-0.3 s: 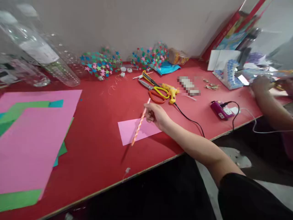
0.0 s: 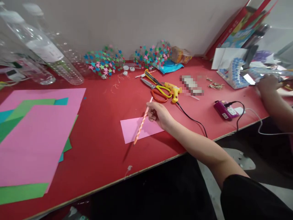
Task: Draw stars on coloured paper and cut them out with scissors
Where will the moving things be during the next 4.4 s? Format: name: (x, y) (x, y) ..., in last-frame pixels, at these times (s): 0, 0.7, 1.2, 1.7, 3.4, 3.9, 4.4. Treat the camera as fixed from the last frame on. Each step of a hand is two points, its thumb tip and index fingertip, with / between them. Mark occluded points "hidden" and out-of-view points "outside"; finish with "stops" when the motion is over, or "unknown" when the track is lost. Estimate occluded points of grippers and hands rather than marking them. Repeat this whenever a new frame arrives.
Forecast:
pink patterned pencil: (143, 121) (147, 116) (149, 103) (149, 100) (71, 127) (131, 123) (74, 127)
large pink paper sheet: (34, 145) (27, 137) outside outside hidden hidden hidden
dark green paper sheet: (7, 128) (7, 128) (7, 128) (7, 128) (59, 135) (134, 121) (155, 128)
light green paper sheet: (25, 106) (25, 106) (25, 106) (25, 106) (25, 106) (25, 106) (63, 142)
right hand: (146, 103)/(151, 109) (149, 101)/(153, 108) (157, 97)/(154, 96) (152, 98)/(153, 99) (92, 140)/(92, 142) (133, 134)/(134, 134) (89, 133)/(94, 132)

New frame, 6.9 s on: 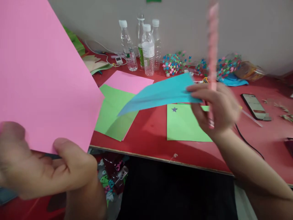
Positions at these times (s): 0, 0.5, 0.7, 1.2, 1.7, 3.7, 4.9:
pink patterned pencil: (212, 64) (198, 134) (250, 106) (204, 120) (270, 106) (238, 111) (239, 113)
large pink paper sheet: hidden (83, 67) (85, 65) (159, 114) (212, 93) (177, 119) (127, 109)
dark green paper sheet: (218, 134) (218, 134) (218, 134) hidden hidden (192, 138) hidden
light green paper sheet: (185, 124) (185, 124) (185, 124) (185, 124) (185, 124) (236, 106) (222, 113)
turquoise paper sheet: (160, 93) (207, 124) (216, 110) (205, 124) (205, 124) (216, 107) (190, 124)
right hand: (194, 101)/(188, 100) (200, 144)/(196, 145) (228, 127)/(222, 126) (195, 127)/(195, 126) (246, 112)/(262, 110) (215, 127)/(220, 122) (217, 127)/(224, 122)

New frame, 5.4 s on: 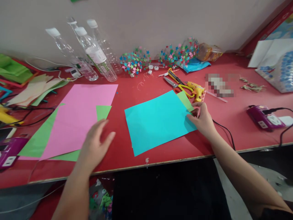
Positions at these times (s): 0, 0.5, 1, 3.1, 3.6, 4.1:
pink patterned pencil: (201, 104) (200, 91) (188, 106) (215, 85) (221, 83) (221, 84)
small pink paper strip: hidden (179, 127) hidden (131, 86) (123, 151) (121, 140)
dark green paper sheet: hidden (160, 134) (177, 128) (152, 93) (139, 178) (121, 166)
light green paper sheet: (185, 101) (180, 93) (164, 133) (130, 129) (159, 173) (70, 149)
turquoise paper sheet: (159, 122) (156, 117) (152, 116) (99, 127) (157, 153) (160, 129)
left hand: (116, 134)/(111, 121) (149, 139)/(150, 131) (147, 138)/(156, 131) (121, 95)/(116, 82) (100, 116)/(103, 101) (131, 99)/(128, 88)
right hand: (188, 115)/(193, 107) (185, 106)/(190, 100) (179, 126)/(182, 117) (197, 96)/(202, 93) (203, 96)/(206, 94) (204, 96)/(207, 94)

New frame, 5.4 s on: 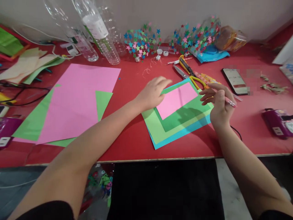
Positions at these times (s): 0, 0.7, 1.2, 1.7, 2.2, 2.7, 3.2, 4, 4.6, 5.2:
pink patterned pencil: (220, 96) (200, 88) (180, 92) (186, 94) (186, 94) (194, 91) (197, 97) (182, 107) (186, 101) (185, 105)
small pink paper strip: (176, 100) (175, 106) (171, 109) stops
dark green paper sheet: (183, 115) (181, 120) (168, 95) stops
light green paper sheet: (157, 127) (145, 106) (145, 111) stops
turquoise paper sheet: (183, 131) (180, 134) (175, 128) stops
left hand: (163, 96)/(171, 84) (167, 129)/(165, 120) (174, 144)/(182, 132) (172, 134)/(170, 117) (165, 126)/(167, 117) (162, 127)/(166, 117) (161, 131)/(166, 119) (162, 126)/(165, 119) (165, 128)/(168, 121) (162, 129)/(168, 122)
right hand: (221, 89)/(208, 86) (189, 89)/(193, 89) (173, 91)/(169, 92) (170, 95)/(169, 96) (169, 94)/(171, 97) (177, 88)/(176, 93) (185, 86)/(185, 81) (163, 106)/(162, 106) (164, 104)/(165, 104) (163, 104)/(164, 106)

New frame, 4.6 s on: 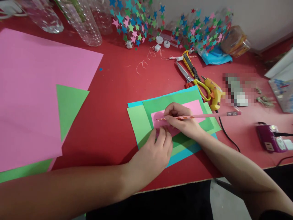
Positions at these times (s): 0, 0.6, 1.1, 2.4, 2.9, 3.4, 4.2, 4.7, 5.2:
pink patterned pencil: (197, 116) (193, 119) (192, 120) (196, 111) (195, 116) (198, 118) stops

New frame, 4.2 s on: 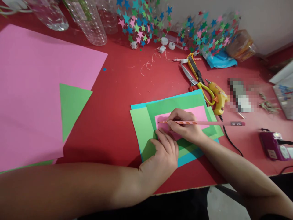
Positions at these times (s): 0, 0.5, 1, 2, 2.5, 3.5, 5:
pink patterned pencil: (201, 123) (202, 124) (203, 123) (207, 122) (208, 121) (199, 127) (208, 126)

